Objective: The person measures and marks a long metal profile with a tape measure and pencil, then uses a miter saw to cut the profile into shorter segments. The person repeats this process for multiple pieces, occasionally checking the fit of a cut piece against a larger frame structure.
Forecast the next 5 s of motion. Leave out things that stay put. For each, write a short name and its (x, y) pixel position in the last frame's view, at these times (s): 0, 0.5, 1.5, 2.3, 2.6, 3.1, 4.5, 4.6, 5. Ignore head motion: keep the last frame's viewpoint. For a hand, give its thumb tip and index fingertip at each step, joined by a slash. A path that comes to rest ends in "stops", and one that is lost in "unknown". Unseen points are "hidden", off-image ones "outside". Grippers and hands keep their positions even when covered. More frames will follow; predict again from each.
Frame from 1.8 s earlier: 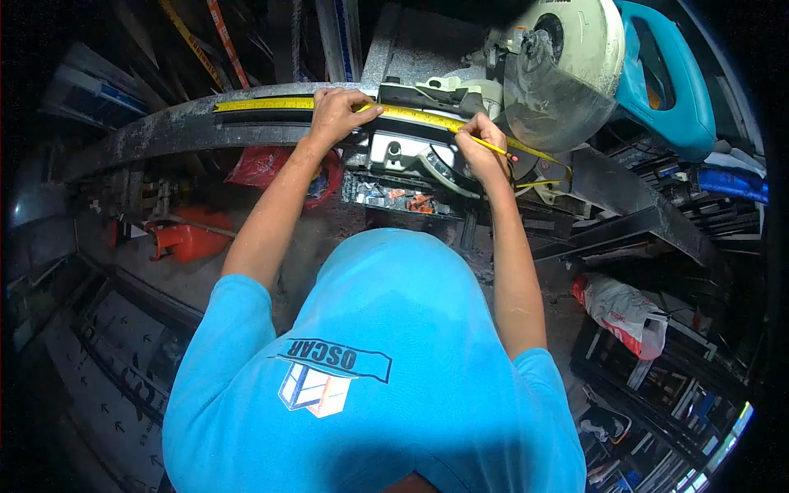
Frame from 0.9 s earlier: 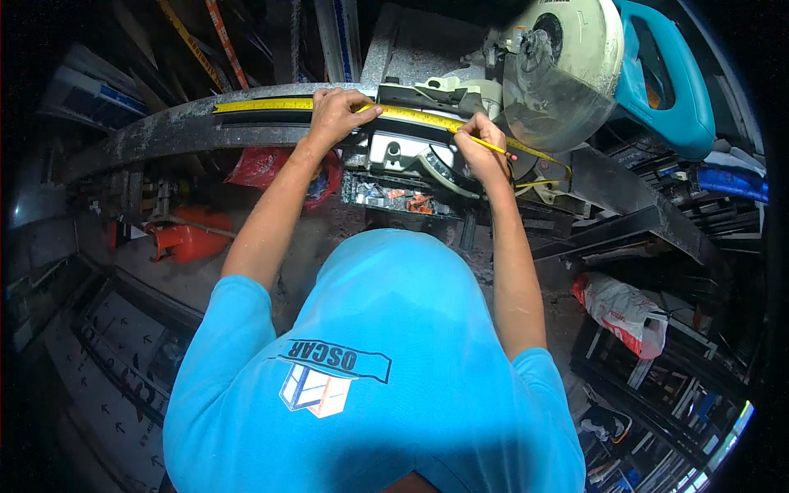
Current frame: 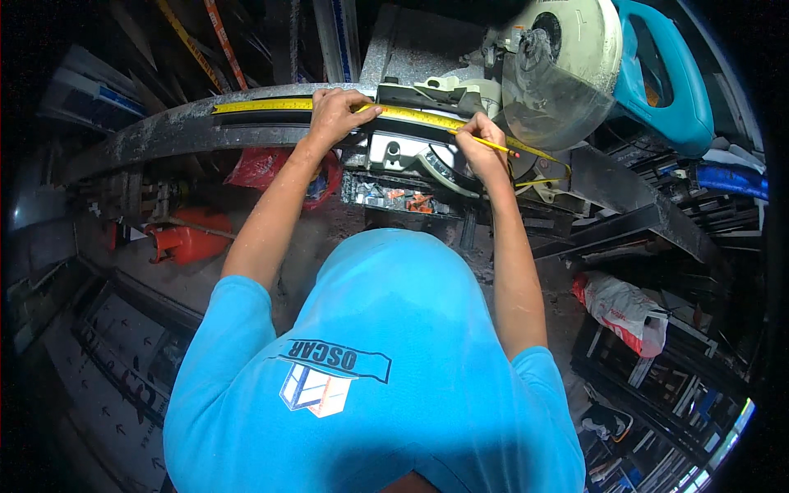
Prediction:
yellow tape measure: (413, 116) (491, 172) (506, 171) (529, 290) (550, 277) (549, 255) (542, 255) stops
yellow pencil: (493, 145) (515, 216) (531, 173) (533, 289) (554, 286) (561, 269) stops
left hand: (379, 113)/(368, 105) (372, 103)/(365, 101) (297, 85)/(290, 83) (285, 63)/(278, 64) (288, 89)/(285, 84) (378, 118)/(370, 109) (378, 108)/(374, 105) stops
right hand: (458, 132)/(463, 135) (508, 178)/(508, 172) (476, 174)/(519, 164) (513, 285)/(506, 272) (537, 280)/(542, 259) (549, 256)/(552, 245) (541, 251)/(546, 242) stops

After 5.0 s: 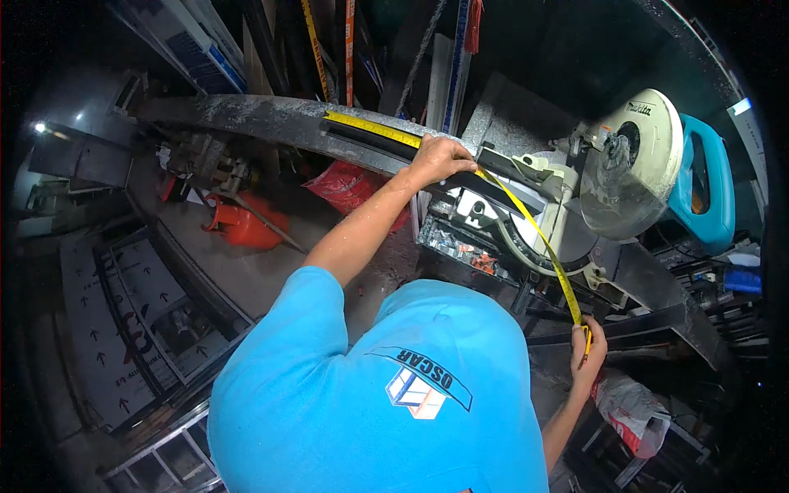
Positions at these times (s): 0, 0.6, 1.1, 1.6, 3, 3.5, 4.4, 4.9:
yellow tape measure: (581, 328) (576, 313) (579, 305) (582, 301) (586, 290) (561, 306) (591, 312) (596, 316)
yellow pencil: (587, 345) (582, 332) (583, 323) (585, 317) (589, 308) (564, 320) (586, 324) (628, 344)
dark metal profile with orange film on one side: (413, 153) (413, 153) (413, 153) (413, 153) (413, 153) (413, 153) (415, 162) (441, 156)
left hand: (474, 168)/(469, 163) (471, 167)/(468, 160) (471, 168)/(468, 160) (470, 167)/(468, 159) (469, 166)/(467, 161) (484, 214)/(489, 210) (457, 189)/(471, 163) (504, 186)/(511, 172)
right hand: (580, 327)/(584, 321) (573, 311)/(574, 310) (576, 304)/(578, 302) (577, 301)/(583, 295) (582, 291)/(588, 287) (548, 306)/(561, 290) (584, 310)/(596, 304) (638, 314)/(644, 302)

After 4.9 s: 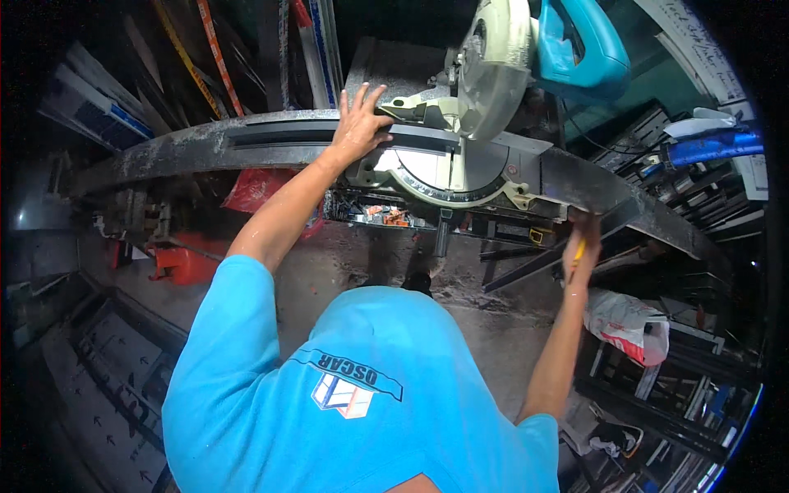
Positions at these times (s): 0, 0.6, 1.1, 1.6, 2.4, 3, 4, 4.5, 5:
yellow pencil: (579, 251) outside (583, 142) (579, 147) (625, 146) (623, 134) (602, 169) (551, 154) (520, 169)
dark metal profile with orange film on one side: (335, 136) (346, 134) (342, 133) (340, 134) (342, 133) (344, 133) (351, 133) (342, 121) (328, 122)
miter saw with teal handle: (515, 59) (507, 59) (485, 110) (480, 114) (487, 109) (491, 107) (488, 122) (501, 130) (490, 126)
left hand: (388, 139)/(391, 123) (405, 142)/(402, 125) (407, 144)/(403, 127) (407, 142)/(401, 126) (404, 142)/(400, 126) (406, 139)/(399, 122) (406, 146)/(401, 126) (393, 133)/(391, 111) (386, 131)/(385, 111)
right hand: (578, 217)/(582, 204) outside/(574, 20) (554, 102)/(565, 123) (551, 109)/(562, 127) (594, 95)/(550, 115) (591, 88)/(557, 125) (581, 119)/(553, 137) (551, 123)/(531, 149) (535, 143)/(518, 158)

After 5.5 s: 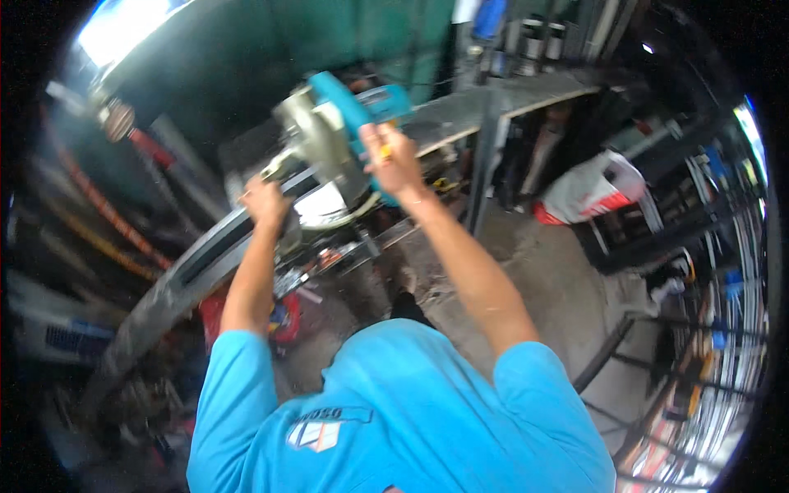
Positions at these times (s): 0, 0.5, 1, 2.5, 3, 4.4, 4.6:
yellow tape measure: (443, 184) (443, 184) (443, 184) (443, 184) (443, 184) (408, 183) (349, 219)
yellow pencil: (386, 150) (387, 152) (383, 158) (392, 76) (345, 173) (435, 185) (364, 223)
dark metal profile with orange film on one side: (247, 219) (241, 228) (238, 224) (224, 243) (229, 242) (248, 250) (248, 250)
miter saw with teal handle: (333, 138) (326, 145) (327, 142) (306, 67) (300, 80) stops
small dark metal offcut: hidden hidden hidden hidden (334, 169) (424, 124) (424, 124)
left hand: (289, 201)/(274, 190) (290, 200)/(276, 190) (287, 201)/(274, 190) (260, 226)/(245, 216) (258, 232)/(243, 220) (328, 222)/(334, 219) (336, 221)/(339, 212)
right hand: (362, 128)/(366, 144) (364, 127)/(368, 145) (362, 134)/(370, 149) (361, 40)/(357, 36) (338, 175)/(334, 158) (405, 179)/(418, 167) (344, 242)/(355, 209)

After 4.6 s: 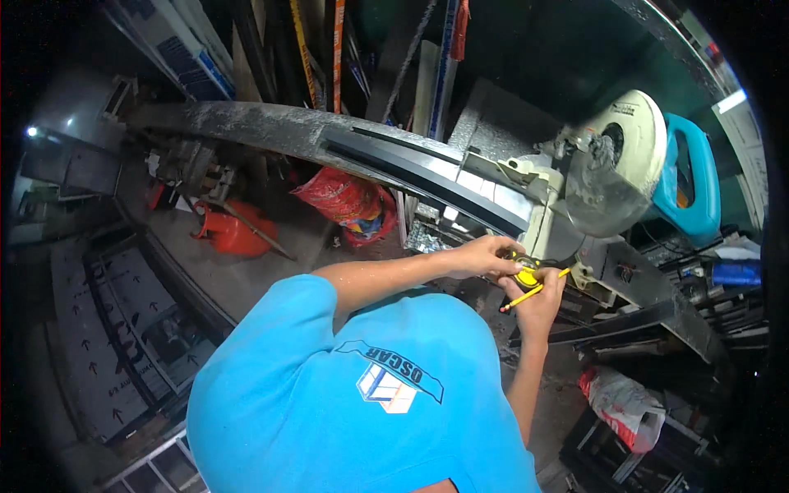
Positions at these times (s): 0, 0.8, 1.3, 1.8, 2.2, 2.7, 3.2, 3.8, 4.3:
yellow tape measure: (526, 276) (564, 281) (564, 259) (555, 255) (553, 256) (552, 256) (548, 254) (539, 300) (581, 314)
yellow pencil: (531, 292) (570, 302) (563, 280) (555, 271) (555, 272) (552, 272) (549, 272) (541, 313) (582, 314)
dark metal profile with orange film on one side: (425, 182) (425, 182) (425, 182) (425, 182) (425, 182) (425, 182) (425, 182) (425, 182) (440, 191)
left hand: (521, 269)/(524, 258) (344, 137)/(343, 132) (334, 132)/(329, 130) (330, 132)/(320, 129) (332, 132)/(321, 129) (329, 132)/(320, 130) (312, 120)/(308, 121) (473, 243)/(487, 217) (467, 194)/(466, 186)
right hand: (504, 284)/(537, 275) (556, 297)/(567, 260) (553, 270)/(567, 242) (547, 265)/(556, 236) (548, 262)/(558, 237) (548, 264)/(555, 237) (543, 263)/(553, 231) (530, 312)/(550, 279) (573, 313)/(597, 303)

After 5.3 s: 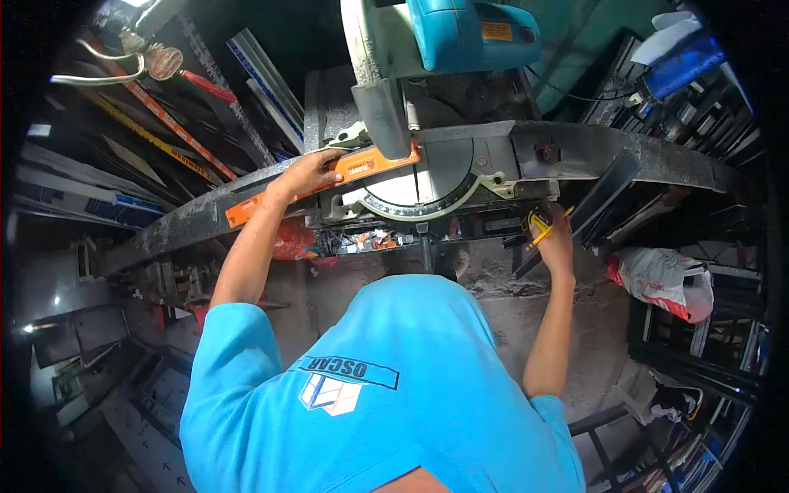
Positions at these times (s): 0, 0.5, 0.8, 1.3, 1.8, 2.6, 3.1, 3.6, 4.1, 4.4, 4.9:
yellow pencil: (546, 232) (551, 231) (535, 227) (402, 197) (396, 199) (391, 200) (424, 212) (462, 108) outside outside (562, 125)
dark metal profile with orange film on one side: (323, 176) (322, 175) (323, 172) (326, 162) (329, 161) (331, 159) (326, 165) stops
miter saw with teal handle: (401, 55) (401, 55) (401, 55) (401, 55) (401, 55) (401, 55) (401, 55) (412, 75) (424, 70) (421, 89) (423, 122)
left hand: (342, 179)/(343, 157) (340, 184)/(354, 153) (342, 184)/(348, 162) (343, 174)/(358, 143) (341, 172)/(357, 144) (338, 169)/(354, 141) (346, 170)/(360, 140) (361, 163)/(375, 139) stops
right hand: (535, 226)/(552, 201) (541, 221)/(555, 196) (523, 201)/(532, 185) (388, 199)/(395, 173) (386, 195)/(397, 171) (383, 192)/(396, 174) (420, 184)/(434, 172) outside outside outside/(485, 35) (513, 79)/(492, 117)

